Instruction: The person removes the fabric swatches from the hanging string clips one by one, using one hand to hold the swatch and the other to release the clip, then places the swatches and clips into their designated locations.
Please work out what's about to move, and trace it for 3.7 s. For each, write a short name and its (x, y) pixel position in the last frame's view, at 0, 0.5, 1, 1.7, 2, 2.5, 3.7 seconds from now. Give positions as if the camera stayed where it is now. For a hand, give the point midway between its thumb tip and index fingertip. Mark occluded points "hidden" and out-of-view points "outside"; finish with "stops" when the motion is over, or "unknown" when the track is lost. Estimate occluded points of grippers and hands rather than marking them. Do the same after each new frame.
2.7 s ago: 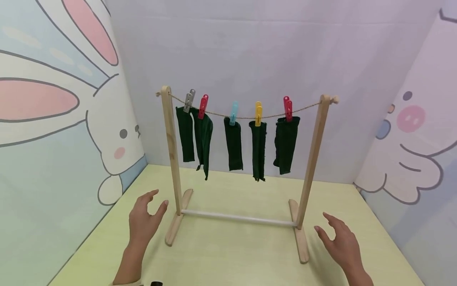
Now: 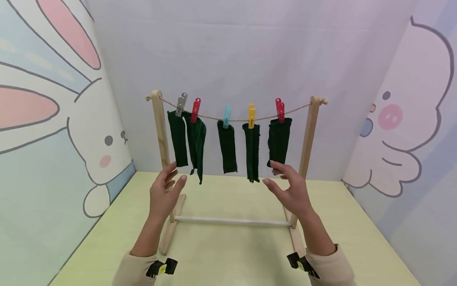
left hand: (179, 172) (181, 167) (176, 159) (179, 157) (174, 159) (171, 159) (170, 156)
right hand: (270, 176) (256, 172) (238, 161) (230, 142) (224, 133) (209, 119) (180, 98)

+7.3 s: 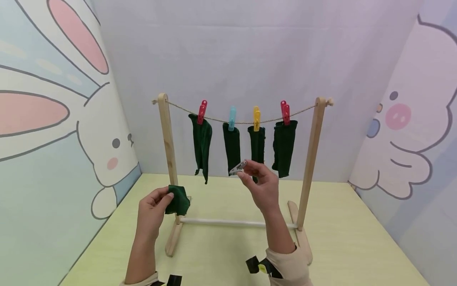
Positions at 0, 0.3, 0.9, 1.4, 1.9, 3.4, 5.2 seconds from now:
dark green fabric swatch: (179, 200) (175, 204) (168, 214) (163, 219) (158, 217) hidden hidden
gray clothespin: (237, 168) (247, 177) (260, 186) (274, 193) (290, 199) (318, 225) (323, 228)
left hand: (169, 193) (167, 197) (160, 209) (155, 213) (145, 214) unknown
right hand: (242, 169) (253, 177) (267, 187) (282, 194) (298, 200) (328, 226) (332, 234)

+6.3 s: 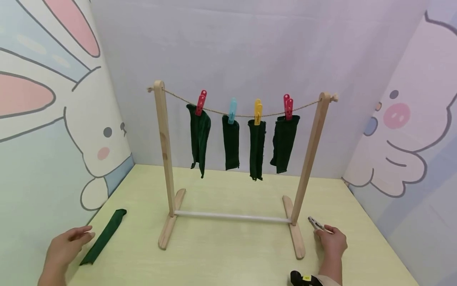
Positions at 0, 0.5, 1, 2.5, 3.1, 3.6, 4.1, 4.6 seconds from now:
left hand: (88, 234) (102, 223) (117, 219) (156, 214) (174, 205) (179, 195) (187, 184) (191, 173)
right hand: (325, 232) (328, 226) (325, 220) (284, 195) (269, 190) (250, 182) (240, 166) (229, 150)

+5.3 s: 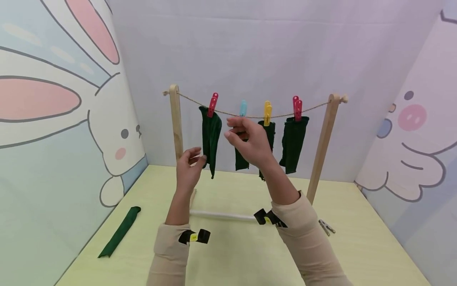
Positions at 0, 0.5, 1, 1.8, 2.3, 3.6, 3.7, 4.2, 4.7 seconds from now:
dark green fabric swatch: (211, 140) (211, 140) (210, 143) (211, 146) (211, 146) (214, 184) (212, 187) (205, 189) (204, 194)
red clothespin: (213, 105) (213, 105) (213, 105) (214, 109) (211, 107) (215, 97) (216, 94) (232, 113) (244, 134)
left hand: (201, 153) (205, 152) (203, 157) (205, 168) (203, 168) (208, 179) (207, 178) (200, 180) (200, 187)
right hand: (227, 127) (221, 108) (214, 99) (211, 108) (209, 105) (217, 89) (218, 87) (232, 110) (246, 134)

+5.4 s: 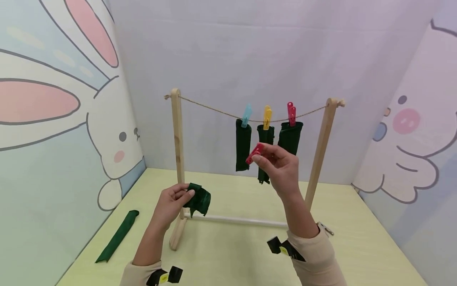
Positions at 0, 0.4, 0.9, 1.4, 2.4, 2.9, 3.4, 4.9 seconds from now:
dark green fabric swatch: (199, 199) (194, 201) (189, 206) (184, 213) (175, 213) (166, 211) (160, 206) (145, 222)
red clothespin: (254, 153) (257, 163) (265, 178) (272, 189) (304, 202) (318, 208) (333, 215) (336, 231)
left hand: (191, 193) (186, 195) (181, 201) (174, 207) (167, 208) (157, 206) (149, 201) (129, 228)
right hand: (258, 153) (260, 163) (270, 178) (279, 188) (314, 200) (328, 206) (346, 218) (347, 230)

